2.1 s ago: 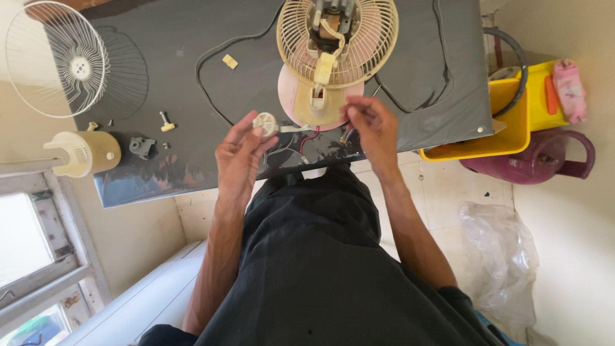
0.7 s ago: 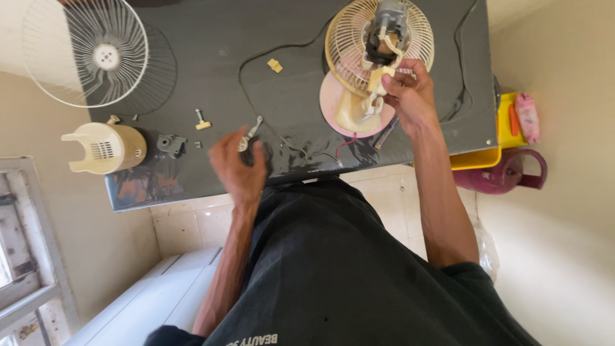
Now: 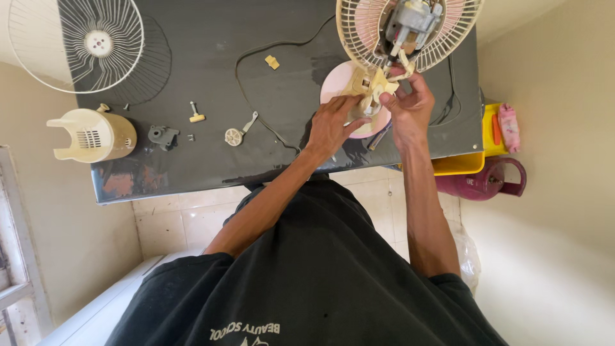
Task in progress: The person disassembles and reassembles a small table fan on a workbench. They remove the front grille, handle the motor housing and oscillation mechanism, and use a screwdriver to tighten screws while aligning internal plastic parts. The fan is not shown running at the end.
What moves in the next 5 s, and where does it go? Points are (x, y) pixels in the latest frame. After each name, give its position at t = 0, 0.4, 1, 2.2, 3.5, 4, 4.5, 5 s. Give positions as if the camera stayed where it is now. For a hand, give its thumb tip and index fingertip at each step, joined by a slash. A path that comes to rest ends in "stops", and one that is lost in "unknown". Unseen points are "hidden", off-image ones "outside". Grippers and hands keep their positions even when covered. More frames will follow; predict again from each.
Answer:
small cream and pink table fan: (396, 48) (403, 61) (409, 63) (406, 57) (403, 54) (410, 57) (427, 55) (385, 53)
left hand: (370, 122)/(360, 96) (366, 124)/(357, 100) (366, 122)/(358, 100) (361, 125)/(358, 99) (189, 139)/(185, 130) (238, 116)/(236, 108) (237, 116)/(234, 104) (260, 112)/(259, 100)
right hand: (378, 96)/(394, 75) (367, 105)/(388, 92) (367, 108)/(388, 98) (362, 112)/(382, 98) (364, 117)/(397, 89) (367, 117)/(389, 96) (376, 115)/(405, 92) (369, 116)/(386, 86)

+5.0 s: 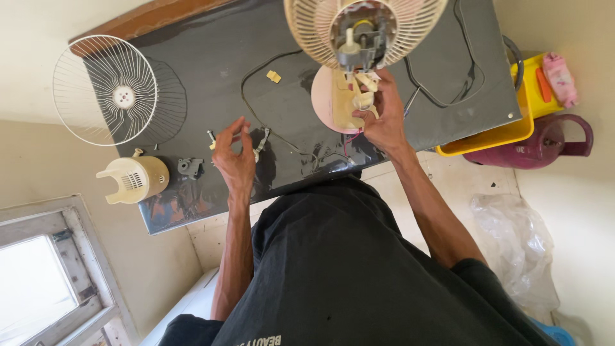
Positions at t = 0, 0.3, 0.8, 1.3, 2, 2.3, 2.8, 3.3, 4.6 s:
small cream and pink table fan: (358, 46) (346, 48) (349, 44) (347, 53) (325, 59) stops
bolt with cream T-shaped knob: (212, 139) (212, 139) (212, 139) (212, 139) (212, 139) (212, 139) (212, 139) (209, 138) (307, 155)
left hand: (244, 129)/(241, 118) (257, 128)/(254, 117) (257, 131)/(255, 122) (230, 134)/(225, 124) (178, 182)/(172, 176) (172, 188)/(165, 182) (193, 151)/(178, 146) (187, 152)/(179, 138) (305, 138)/(310, 143)
right hand: (356, 113)/(366, 80) (351, 110)/(360, 71) (344, 102)/(359, 68) (335, 110)/(348, 53) (342, 93)/(347, 63) (369, 58)/(373, 47) (188, 138)/(181, 132) (194, 130)/(198, 128) (326, 150)/(323, 149)

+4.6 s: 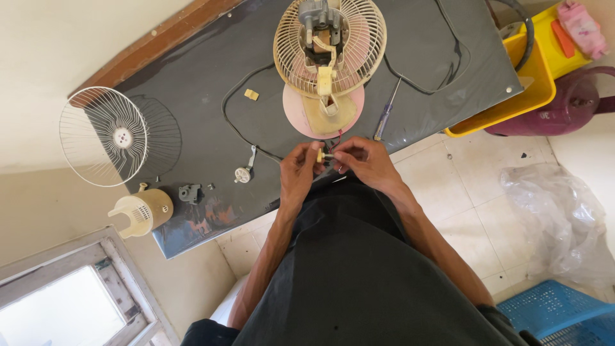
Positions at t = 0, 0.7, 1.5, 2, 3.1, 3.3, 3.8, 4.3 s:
bolt with cream T-shaped knob: (324, 156) (330, 149) (327, 156) (331, 152) (330, 148) (329, 146) (319, 129) (293, 105)
left hand: (316, 144)/(322, 147) (329, 160)/(323, 141) (318, 146)/(326, 144) (318, 157)/(313, 140) (323, 159)/(321, 144) (323, 157)/(319, 141) (316, 141)/(309, 122) (291, 114)/(287, 101)
right hand: (339, 153)/(336, 151) (345, 148)/(344, 145) (342, 155)/(340, 149) (346, 153)/(344, 146) (341, 151)/(339, 143) (346, 146)/(343, 139) (372, 67)/(363, 81) (395, 40)/(391, 40)

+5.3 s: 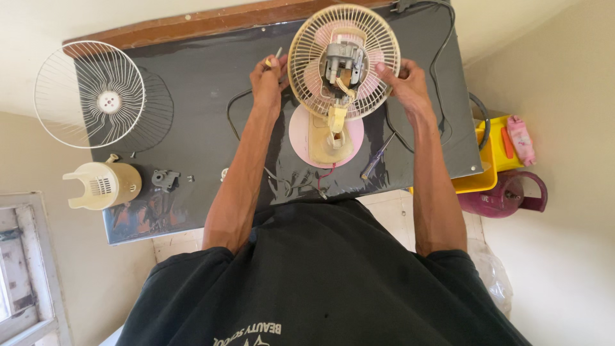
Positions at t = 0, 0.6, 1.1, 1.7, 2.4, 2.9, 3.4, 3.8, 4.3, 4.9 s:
small cream and pink table fan: (341, 82) (335, 75) (330, 85) (326, 98) (338, 101) (330, 98) (328, 83) (326, 70) (313, 71) (315, 64)
bolt with cream T-shaped knob: (272, 60) (251, 44) (242, 68) (242, 108) (249, 103) (247, 103) (246, 67) (240, 53) (238, 56) (238, 59)
left hand: (274, 59)/(278, 57) (254, 43)/(255, 36) (245, 69)/(242, 58) (247, 106)/(241, 97) (252, 101)/(250, 95) (250, 103)/(248, 97) (249, 72)/(248, 65) (242, 58)/(242, 49) (241, 59)/(242, 50) (240, 63)/(241, 54)
right hand: (378, 67)/(389, 65) (385, 62)/(402, 32) (386, 75)/(404, 28) (378, 94)/(404, 34) (385, 99)/(413, 42) (326, 154)/(336, 131) (317, 122)/(324, 116) (341, 123)/(339, 116) (306, 128)/(317, 104) (312, 118)/(320, 104)

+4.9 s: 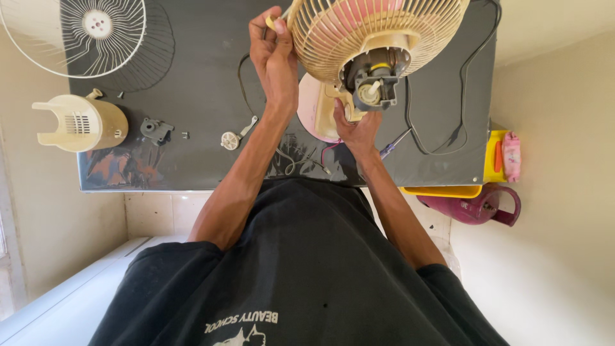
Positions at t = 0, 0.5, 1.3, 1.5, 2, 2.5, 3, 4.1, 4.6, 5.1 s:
bolt with cream T-shaped knob: (275, 20) (275, 18) (264, 71) (305, 109) (324, 114) (330, 116) (334, 115) (342, 117) stops
left hand: (277, 27)/(278, 14) (278, 24)/(279, 12) (267, 71)/(260, 59) (305, 109)/(300, 97) (328, 120)/(322, 107) (333, 120)/(326, 108) (336, 122)/(332, 112) (339, 114)/(340, 109) (336, 121)/(338, 113) (341, 125)/(340, 104)
right hand: (335, 105)/(348, 92) (362, 117)/(357, 101) (357, 114)/(348, 95) (357, 115)/(346, 95) (356, 113)/(348, 93) (360, 117)/(352, 93) stops

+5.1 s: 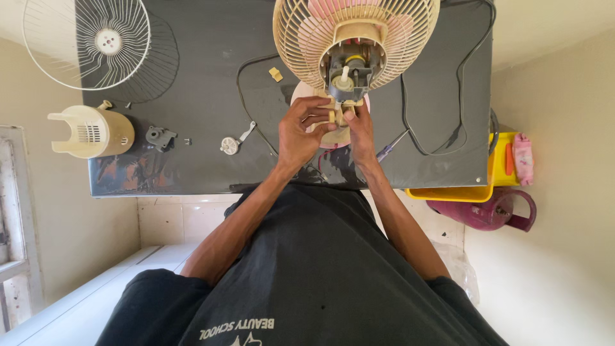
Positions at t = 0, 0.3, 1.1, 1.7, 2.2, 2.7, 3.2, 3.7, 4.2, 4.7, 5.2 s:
small cream and pink table fan: (351, 53) (350, 52) (346, 54) (347, 103) (339, 68) (339, 62) (342, 61) (352, 59) (357, 64) (359, 67) (362, 69)
left hand: (333, 125)/(331, 104) (337, 122)/(331, 99) (340, 110)/(345, 108) (336, 132)/(323, 108) (329, 118)/(334, 107) (332, 109)/(334, 96) (332, 109)/(337, 102) (332, 111)/(343, 104) (336, 111)/(346, 110) (330, 116)/(331, 116) (332, 116)/(330, 106)
right hand: (350, 114)/(346, 91) (351, 116)/(346, 94) (362, 126)/(359, 115) (369, 116)/(363, 112) (356, 115)/(359, 103) (353, 111)/(356, 101) (354, 110)/(356, 102) (349, 117)/(356, 104) (354, 112)/(358, 106) stops

